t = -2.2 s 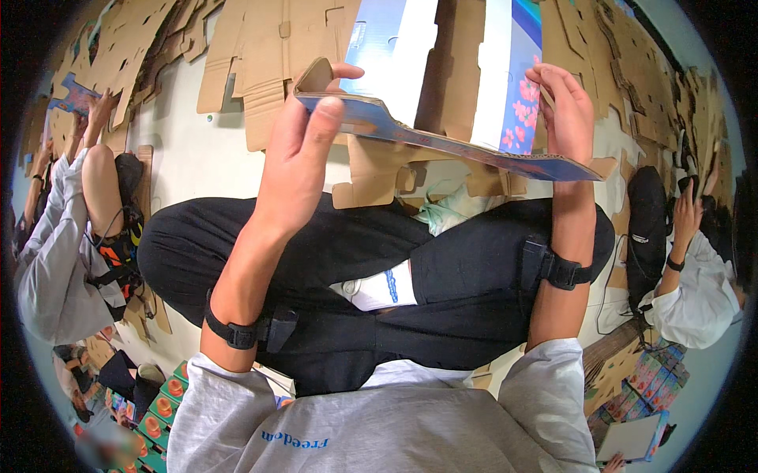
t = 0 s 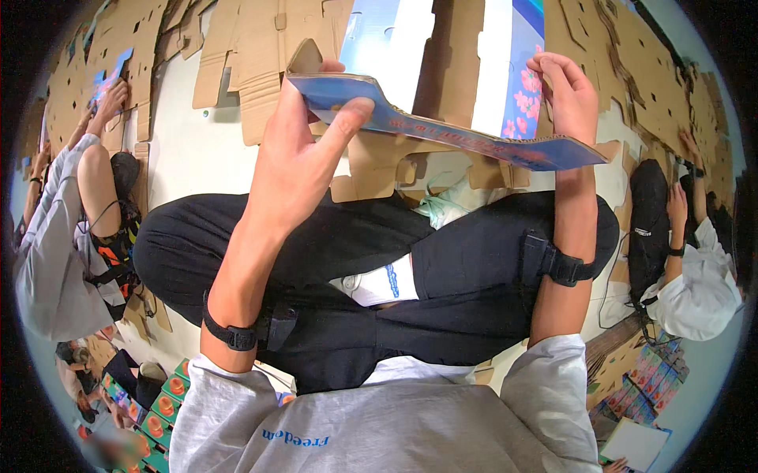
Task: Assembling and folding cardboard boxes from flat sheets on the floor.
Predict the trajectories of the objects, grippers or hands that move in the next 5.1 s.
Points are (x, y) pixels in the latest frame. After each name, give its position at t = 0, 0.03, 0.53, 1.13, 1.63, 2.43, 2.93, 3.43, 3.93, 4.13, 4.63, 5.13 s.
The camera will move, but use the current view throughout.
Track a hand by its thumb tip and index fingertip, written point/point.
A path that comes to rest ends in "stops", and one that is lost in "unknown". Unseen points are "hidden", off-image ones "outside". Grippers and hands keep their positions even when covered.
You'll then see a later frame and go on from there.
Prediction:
printed blue and pink cardboard fruit box: (448, 65) (448, 65) (446, 64) (445, 65) (445, 65) (444, 67) (444, 68) (444, 65) (453, 40) (438, 46) (420, 25) (408, 13)
right hand: (545, 58)/(534, 55) (545, 58)/(534, 55) (544, 58)/(533, 55) (544, 58)/(533, 54) (545, 58)/(534, 55) (543, 57)/(533, 54) (543, 57)/(534, 54) (540, 57)/(532, 54) (612, 112)/(546, 83) (628, 159)/(566, 101) (545, 72)/(548, 72) (512, 44)/(508, 39)

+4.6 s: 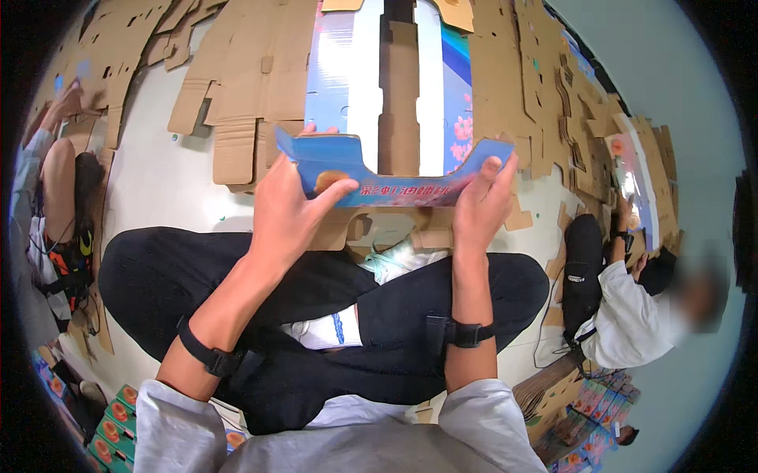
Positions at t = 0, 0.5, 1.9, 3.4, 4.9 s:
printed blue and pink cardboard fruit box: (394, 101) (375, 81) (368, 60) (418, 240) (368, 239)
left hand: (347, 182)/(327, 140) (338, 154)/(318, 138) (361, 139)/(361, 120) (348, 166)/(398, 112) (348, 151)/(408, 114)
right hand: (495, 154)/(497, 149) (470, 124)/(467, 116) (406, 130)/(467, 102) (523, 226)/(552, 162) (414, 346)/(410, 310)

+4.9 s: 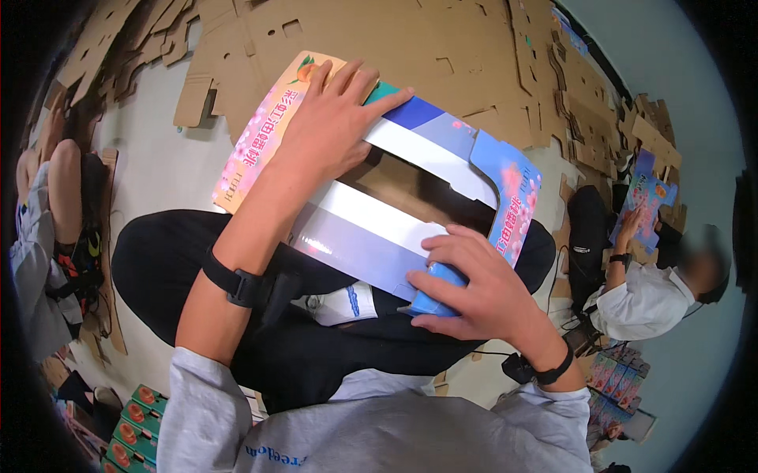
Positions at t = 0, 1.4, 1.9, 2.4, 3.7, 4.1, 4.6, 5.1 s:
printed blue and pink cardboard fruit box: (385, 189) (493, 183) (554, 311) (518, 364) (565, 374) stops
cardboard box blank with printed outside: (385, 50) (385, 50) (380, 65) (387, 59) (377, 19) (442, 134) (427, 166) (412, 151)
left hand: (353, 127)/(409, 90) (284, 89)/(298, 41) (302, 150)/(291, 137) (326, 162)/(315, 155) (234, 73)/(239, 65) (147, 232)/(166, 192) (258, 340)/(271, 313) (283, 275)/(297, 237)
right hand: (428, 309)/(423, 272) (453, 225)/(489, 226) (556, 324)/(546, 333) (510, 354)/(510, 359) (544, 116)/(534, 113) (616, 280)/(606, 263) (538, 333)/(536, 300) (521, 314)/(519, 293)

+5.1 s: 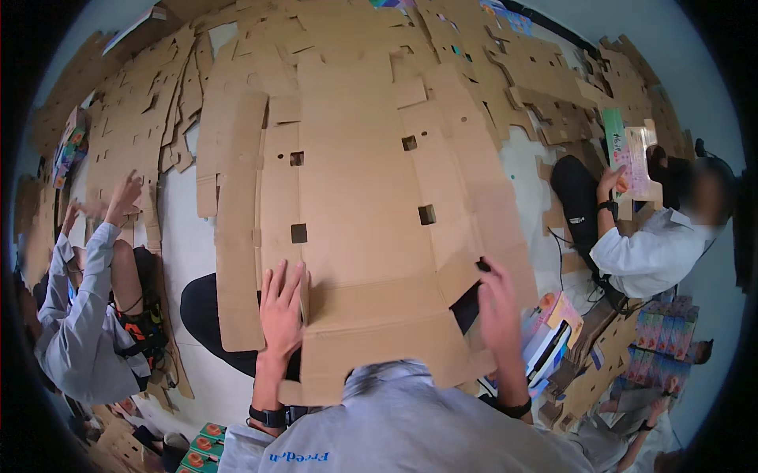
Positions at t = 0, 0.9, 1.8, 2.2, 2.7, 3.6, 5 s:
cardboard box blank with printed outside: (358, 195) (351, 197) (343, 215) (345, 213) (353, 234) (356, 252) (356, 243)
left hand: (299, 303)/(302, 274) (301, 300)/(293, 278) (218, 296)/(208, 277) (268, 254)/(242, 220) (373, 347)/(344, 334) (372, 292)/(388, 277) (317, 318)/(308, 299)
right hand: (487, 294)/(479, 276) (479, 243)/(487, 239) (382, 291)/(396, 291) (385, 292)/(400, 293) (392, 331)/(409, 326) (427, 367)/(442, 322) (432, 300)/(435, 281)

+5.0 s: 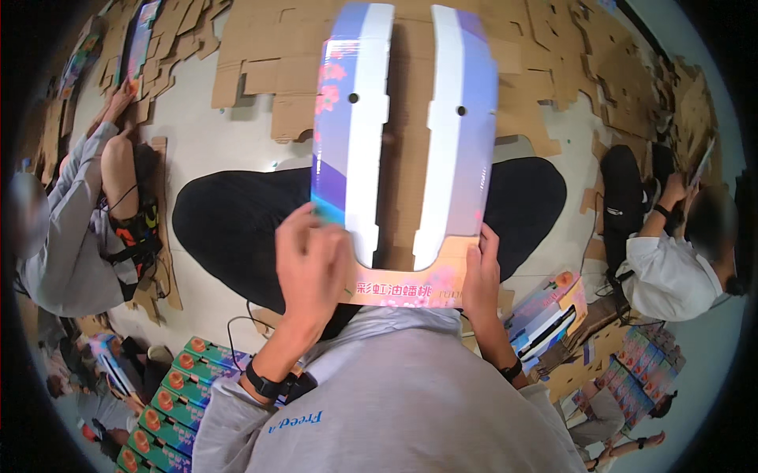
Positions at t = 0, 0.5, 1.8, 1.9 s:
cardboard box blank with printed outside: (405, 160) (426, 168) (446, 164) (447, 157)
left hand: (340, 241)/(335, 217) (353, 260)/(311, 213) (367, 223)/(338, 143) (368, 223)/(337, 143)
right hand: (470, 245)/(476, 225) (461, 268)/(474, 245) (410, 295)/(430, 252) (417, 295)/(436, 252)

